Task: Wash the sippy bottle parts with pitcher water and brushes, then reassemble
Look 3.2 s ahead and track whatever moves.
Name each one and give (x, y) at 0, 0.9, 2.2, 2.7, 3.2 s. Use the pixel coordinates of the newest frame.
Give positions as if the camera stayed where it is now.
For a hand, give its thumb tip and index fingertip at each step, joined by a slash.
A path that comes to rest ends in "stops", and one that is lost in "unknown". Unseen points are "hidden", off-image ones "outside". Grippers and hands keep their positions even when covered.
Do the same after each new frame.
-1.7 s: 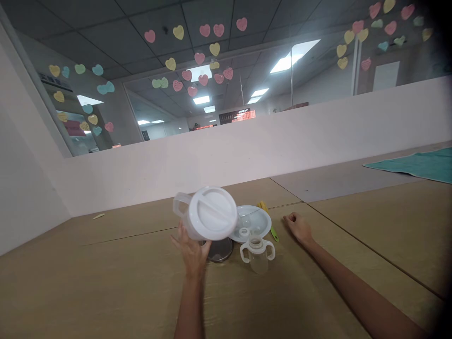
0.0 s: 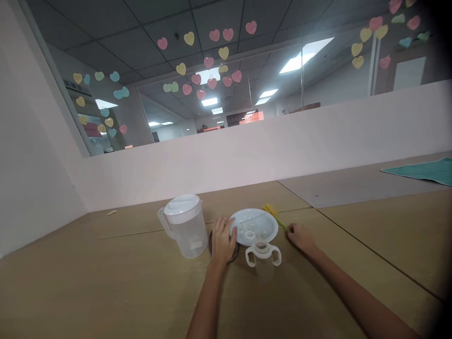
yellow sponge brush with green handle: (278, 220) (277, 216) (285, 203) stops
left hand: (234, 228)/(235, 219) (256, 233)/(246, 223) (243, 231)/(251, 232) (246, 229)/(246, 230) (246, 220)/(244, 220)
right hand: (289, 231)/(288, 234) (290, 223)/(286, 225) (296, 213)/(294, 215) stops

